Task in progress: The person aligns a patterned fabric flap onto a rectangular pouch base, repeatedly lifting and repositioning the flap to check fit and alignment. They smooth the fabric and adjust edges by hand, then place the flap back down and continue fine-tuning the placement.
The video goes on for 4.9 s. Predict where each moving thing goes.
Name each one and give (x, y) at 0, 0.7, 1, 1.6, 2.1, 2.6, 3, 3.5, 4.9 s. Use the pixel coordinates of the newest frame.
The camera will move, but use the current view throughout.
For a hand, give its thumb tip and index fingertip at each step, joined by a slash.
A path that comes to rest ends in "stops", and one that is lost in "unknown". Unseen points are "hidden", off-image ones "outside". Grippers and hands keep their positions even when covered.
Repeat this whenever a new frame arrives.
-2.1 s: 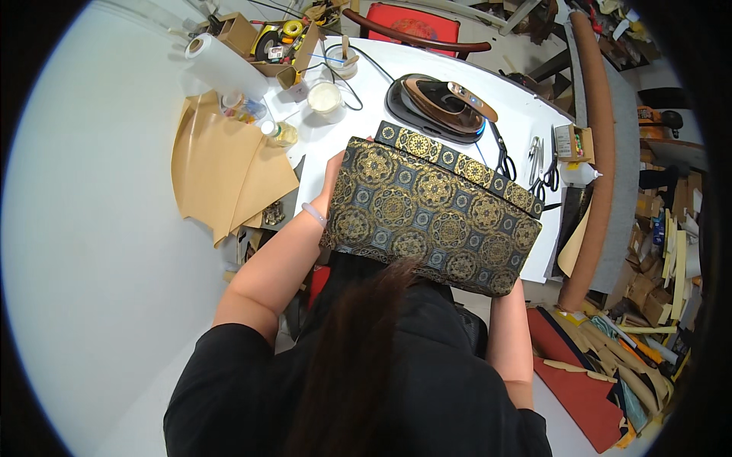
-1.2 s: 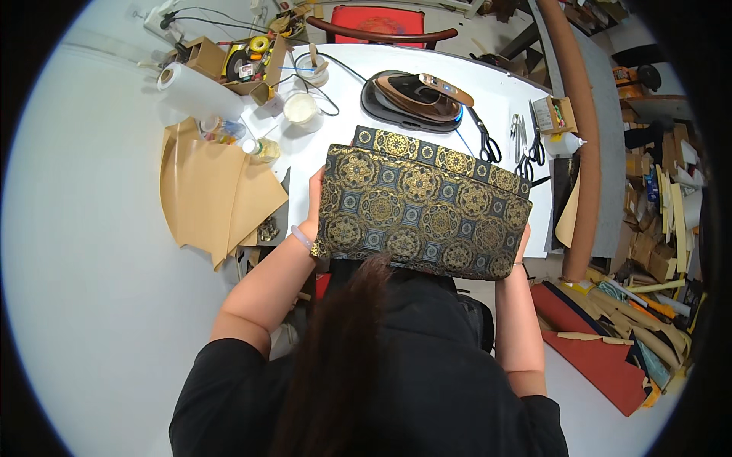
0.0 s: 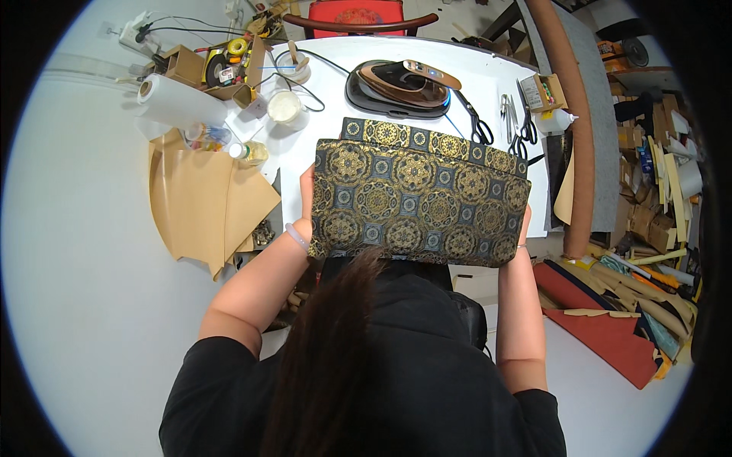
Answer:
black and gold brocade fabric pouch: (419, 202) (420, 200) (420, 199) (416, 205) (418, 206) (419, 205) (415, 206) (412, 201) (406, 193)
brocade-covered flap panel with tan backing: (435, 143) (437, 141) (438, 141) (432, 144) (435, 144) (434, 143) (431, 143) (428, 140) (419, 133)
left hand: (328, 157)/(357, 160) (332, 159)/(355, 159) (332, 157)/(354, 159) (328, 157)/(355, 161) (326, 153)/(365, 157) (327, 158)/(356, 161) (327, 161)/(354, 165) (321, 162)/(343, 161) unknown
right hand: (511, 191)/(498, 181) (508, 187)/(497, 177) (509, 188)/(496, 178) (505, 188)/(496, 177) (507, 188)/(493, 178) (507, 187)/(493, 179) (505, 187)/(492, 181) (499, 184)/(490, 177) (493, 179)/(487, 170)

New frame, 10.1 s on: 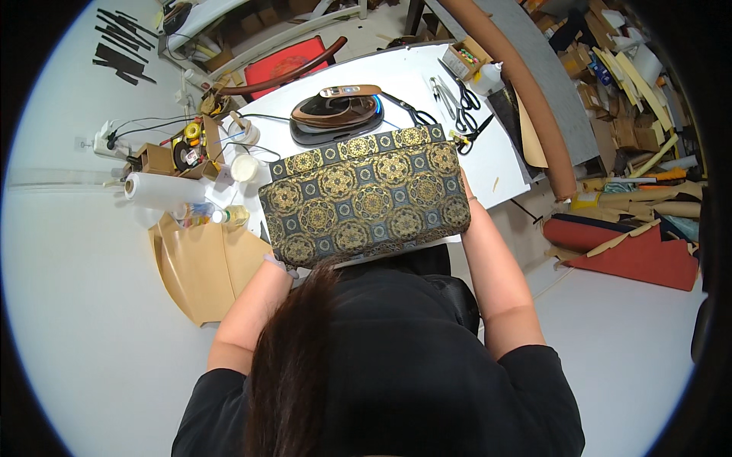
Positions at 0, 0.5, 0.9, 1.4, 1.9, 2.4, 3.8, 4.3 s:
black and gold brocade fabric pouch: (366, 203) (366, 202) (366, 203) (364, 208) (364, 205) (354, 213) (364, 201) (350, 209)
brocade-covered flap panel with tan backing: (357, 147) (359, 147) (353, 140) (358, 127) (462, 104) (474, 127) (427, 122) (427, 122)
left hand: (294, 188)/(324, 184) (294, 187)/(323, 184) (256, 177)/(281, 172) (251, 150)/(279, 159) (252, 171)/(283, 179) (239, 183)/(269, 189) (294, 165)/(296, 168) (284, 188)/(280, 183)
right hand: (437, 156)/(423, 157) (435, 157)/(423, 157) (457, 125)/(437, 126) (425, 119)/(427, 104) (534, 101)/(532, 96) (523, 163)/(519, 168) (416, 135)/(414, 138) (424, 155)/(427, 142)

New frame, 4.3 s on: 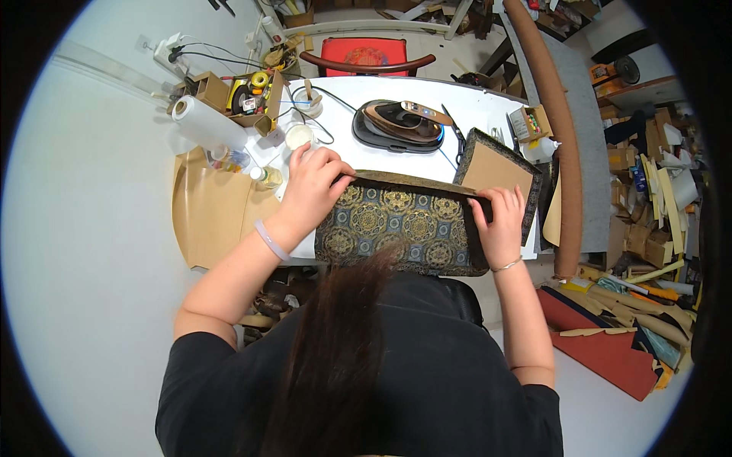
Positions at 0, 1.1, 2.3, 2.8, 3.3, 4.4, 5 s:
black and gold brocade fabric pouch: (398, 223) (405, 222) (411, 234) (410, 231) (411, 233) (407, 217) (405, 210)
left hand: (347, 179)/(347, 173) (341, 170)/(351, 159) (328, 182)/(335, 178) (328, 186)/(334, 184) (333, 194)/(338, 184) (314, 168)/(313, 161) (320, 162)/(317, 153)
right hand: (475, 202)/(482, 193) (495, 192)/(495, 170) (505, 204)/(504, 199) (511, 204)/(510, 198) (507, 207)/(527, 174) (501, 188)/(501, 178) (497, 184)/(503, 168)

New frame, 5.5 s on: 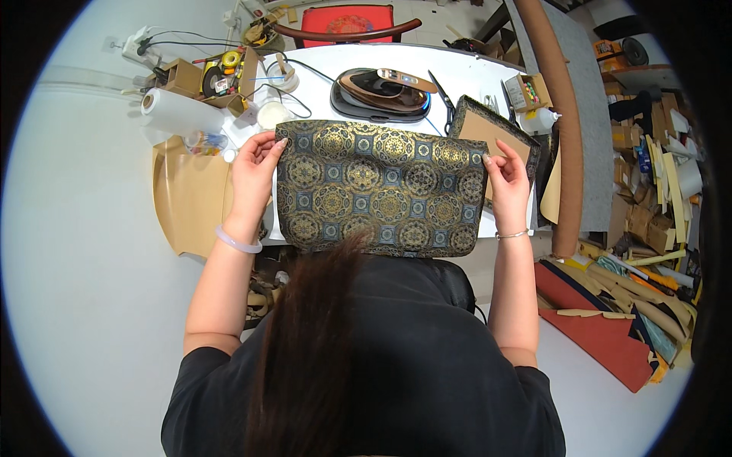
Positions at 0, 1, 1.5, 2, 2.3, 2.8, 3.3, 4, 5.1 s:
left hand: (282, 143)/(278, 133) (344, 215)/(361, 191) (311, 129)/(314, 127) (295, 133)/(293, 128) (300, 130)/(298, 125) (279, 123)/(271, 101) (364, 233)/(387, 209) (307, 168)/(291, 132) (284, 141)/(291, 138)
right hand: (485, 159)/(495, 141) (416, 218)/(401, 194) (441, 139)/(444, 145) (455, 147)/(458, 146) (453, 141)/(455, 139) (458, 137)/(458, 114) (464, 153)/(470, 118) (507, 163)/(523, 148) (493, 157)/(488, 152)

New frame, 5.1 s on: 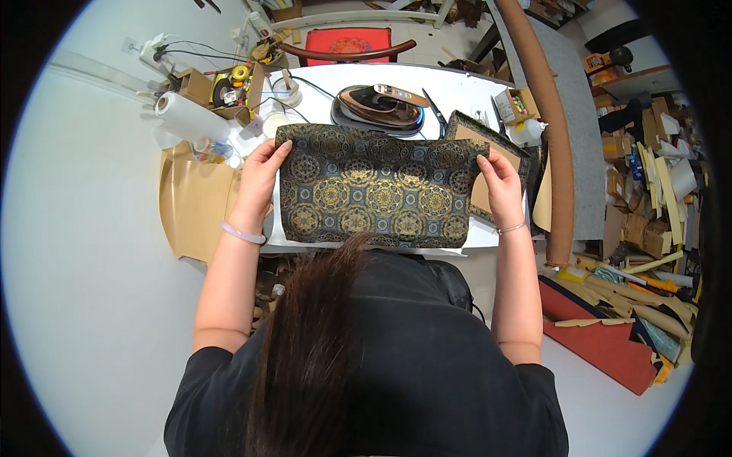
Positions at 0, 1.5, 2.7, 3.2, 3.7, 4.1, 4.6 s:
left hand: (288, 144)/(294, 142) (374, 203)/(384, 164) (302, 126)/(308, 133) (300, 128)/(305, 133) (295, 131)/(300, 134) (296, 132)/(300, 138) (297, 136)/(299, 144)
right hand: (479, 160)/(475, 156) (449, 160)/(459, 129) (470, 141)/(463, 151) (475, 142)/(470, 146) (477, 145)/(473, 147) (472, 143)/(468, 146) (465, 146)/(462, 154)

